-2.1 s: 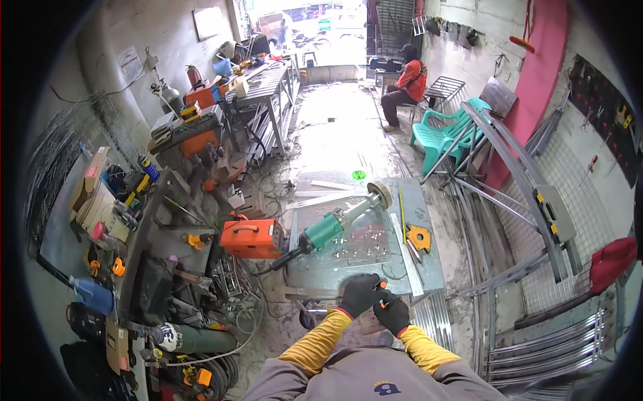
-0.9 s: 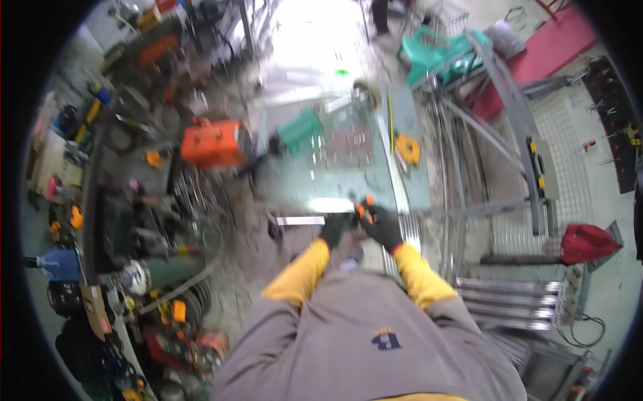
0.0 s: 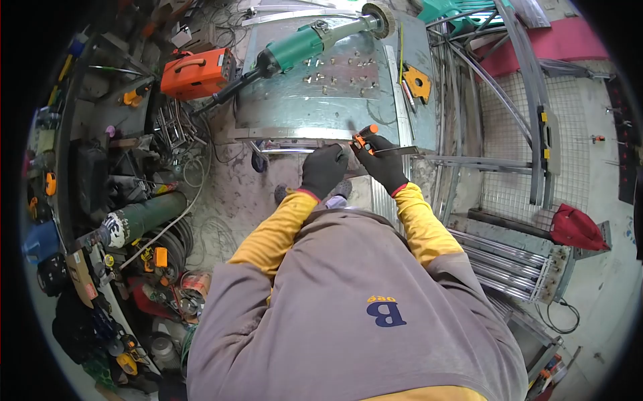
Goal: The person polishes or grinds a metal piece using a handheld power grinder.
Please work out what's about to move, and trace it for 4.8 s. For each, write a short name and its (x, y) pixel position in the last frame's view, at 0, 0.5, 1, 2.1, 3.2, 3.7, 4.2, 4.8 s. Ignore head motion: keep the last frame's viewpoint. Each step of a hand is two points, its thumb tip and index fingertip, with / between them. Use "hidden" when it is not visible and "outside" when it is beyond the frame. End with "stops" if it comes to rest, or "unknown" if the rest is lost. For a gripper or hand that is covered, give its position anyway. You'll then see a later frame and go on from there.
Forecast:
orange and black bar clamp: (364, 142) (364, 141) (365, 140) (364, 141) (375, 148) hidden hidden hidden
left hand: (345, 157)/(342, 150) (355, 143)/(356, 125) (354, 140)/(354, 128) (359, 116)/(358, 107) (401, 123)/(393, 131) (391, 117)/(387, 118) stops

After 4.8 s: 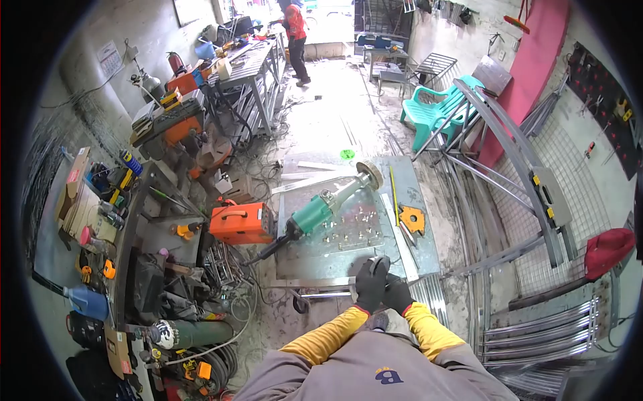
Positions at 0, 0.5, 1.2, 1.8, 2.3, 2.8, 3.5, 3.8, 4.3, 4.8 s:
green straight grinder with polishing wheel: (316, 213) (316, 213) (316, 213) (316, 213) (316, 213) (316, 213) (315, 216) (318, 272) (303, 354) (307, 372)
left hand: (383, 261)/(383, 259) (392, 274)/(391, 277) (386, 277)/(387, 274) (343, 286)/(340, 270) (325, 281)/(319, 264) (282, 251)/(271, 228) (271, 261)/(267, 252) (307, 346)/(296, 337) (325, 398)/(311, 393) outside
right hand: (373, 289)/(376, 280) (376, 290)/(379, 282) (375, 289)/(379, 279) (377, 291)/(378, 279) (388, 301)/(389, 284) (417, 205)/(405, 194) (346, 195)/(345, 197) (340, 205)/(336, 207) (290, 312)/(289, 311) (297, 329)/(296, 329)

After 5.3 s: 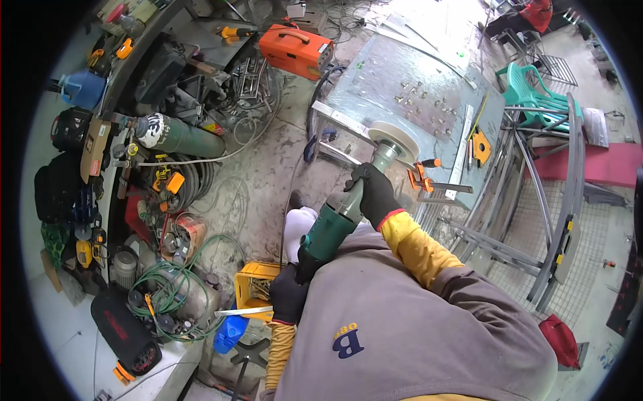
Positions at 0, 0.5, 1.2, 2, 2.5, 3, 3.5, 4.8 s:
green straight grinder with polishing wheel: (335, 223) (315, 212) (313, 215) (318, 212) (286, 195) (332, 220) (301, 198) (324, 213)
left hand: (312, 275)/(299, 270) (295, 264)/(284, 262) (291, 270)/(280, 263) (294, 268)/(284, 259) (276, 258)/(267, 254) (311, 274)/(297, 265) (291, 261)/(281, 258) (310, 271)/(298, 267)
right hand: (357, 170)/(358, 170) (333, 153)/(334, 154) (338, 158)/(336, 160) (343, 157)/(343, 157) (301, 140)/(300, 142) (357, 165)/(356, 166) (311, 145)/(309, 142) (337, 161)/(335, 153)

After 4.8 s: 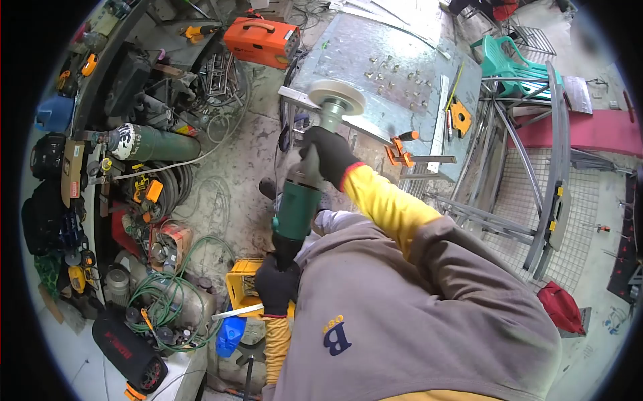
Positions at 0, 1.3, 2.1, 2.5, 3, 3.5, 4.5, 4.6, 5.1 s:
green straight grinder with polishing wheel: (300, 200) (316, 213) (303, 206) (293, 206) (290, 203) (278, 199) (268, 194) (261, 192) (315, 205)
left hand: (294, 263)/(282, 260) (304, 271)/(290, 265) (292, 266)/(279, 263) (287, 266)/(276, 262) (280, 266)/(270, 261) (272, 264)/(262, 259) (265, 259)/(254, 255) (260, 258)/(251, 254) (300, 269)/(285, 263)
right hand: (309, 144)/(305, 137) (332, 153)/(332, 151) (317, 146)/(316, 146) (304, 146)/(304, 144) (302, 147)/(300, 146) (288, 137)/(287, 137) (275, 128)/(276, 133) (268, 123)/(270, 127) (330, 140)/(329, 145)

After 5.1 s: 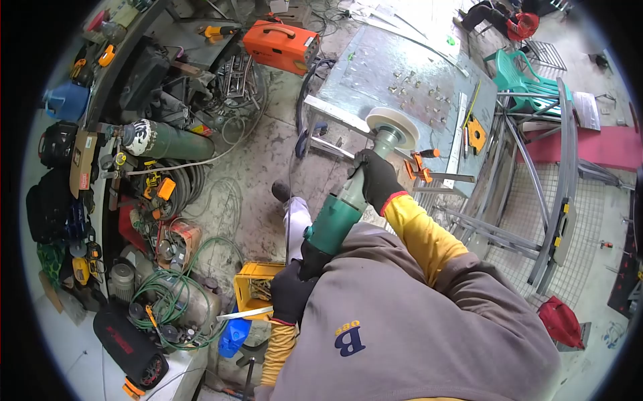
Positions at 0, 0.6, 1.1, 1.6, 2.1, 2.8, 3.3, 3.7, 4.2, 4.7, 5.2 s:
green straight grinder with polishing wheel: (338, 216) (307, 203) (304, 205) (323, 215) (287, 201) (199, 178) (212, 107) (315, 30) (402, 34) (406, 39) (403, 42)
left hand: (319, 276)/(305, 270) (293, 267)/(282, 262) (293, 268)/(282, 261) (305, 273)/(293, 266) (282, 264)/(273, 260) (223, 256)/(223, 246) (214, 203)/(218, 199) (242, 105)/(234, 101) (339, 47)/(339, 45) (342, 53)/(336, 52) (343, 54)/(335, 53)
right hand: (355, 153)/(353, 157) (319, 152)/(319, 147) (321, 149)/(320, 150) (341, 157)/(341, 156) (296, 140)/(296, 142) (197, 119)/(198, 120) (249, 48)/(246, 39) (368, 7)/(365, 9) (450, 43)/(450, 45) (447, 52)/(446, 52) (443, 54)/(444, 54)

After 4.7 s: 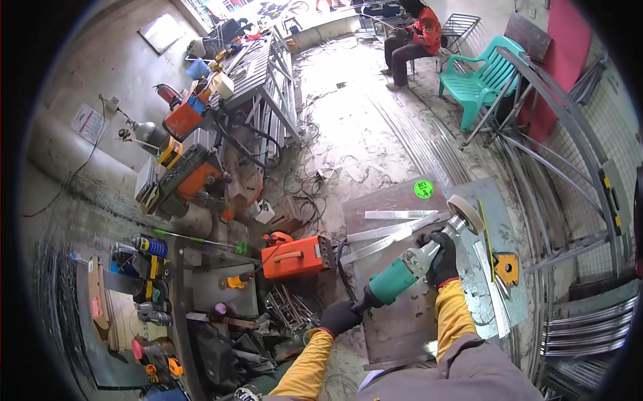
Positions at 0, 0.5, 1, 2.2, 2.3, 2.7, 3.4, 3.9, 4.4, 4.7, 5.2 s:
left hand: (360, 314)/(354, 310) (360, 311)/(354, 309) (361, 311)/(355, 308) (362, 311)/(355, 307) (363, 310)/(355, 308) (362, 310)/(355, 307) (361, 311)/(354, 307) (361, 312)/(356, 306) (342, 330)/(334, 316) (361, 392)/(354, 379) (345, 398)/(339, 380)
right hand: (437, 236)/(436, 234) (435, 236)/(435, 233) (437, 237)/(436, 234) (438, 238)/(437, 236) (438, 239)/(437, 236) (439, 240)/(437, 235) (440, 239)/(437, 239) (443, 247)/(440, 248) (431, 325)/(433, 314) (371, 395)/(366, 385) outside

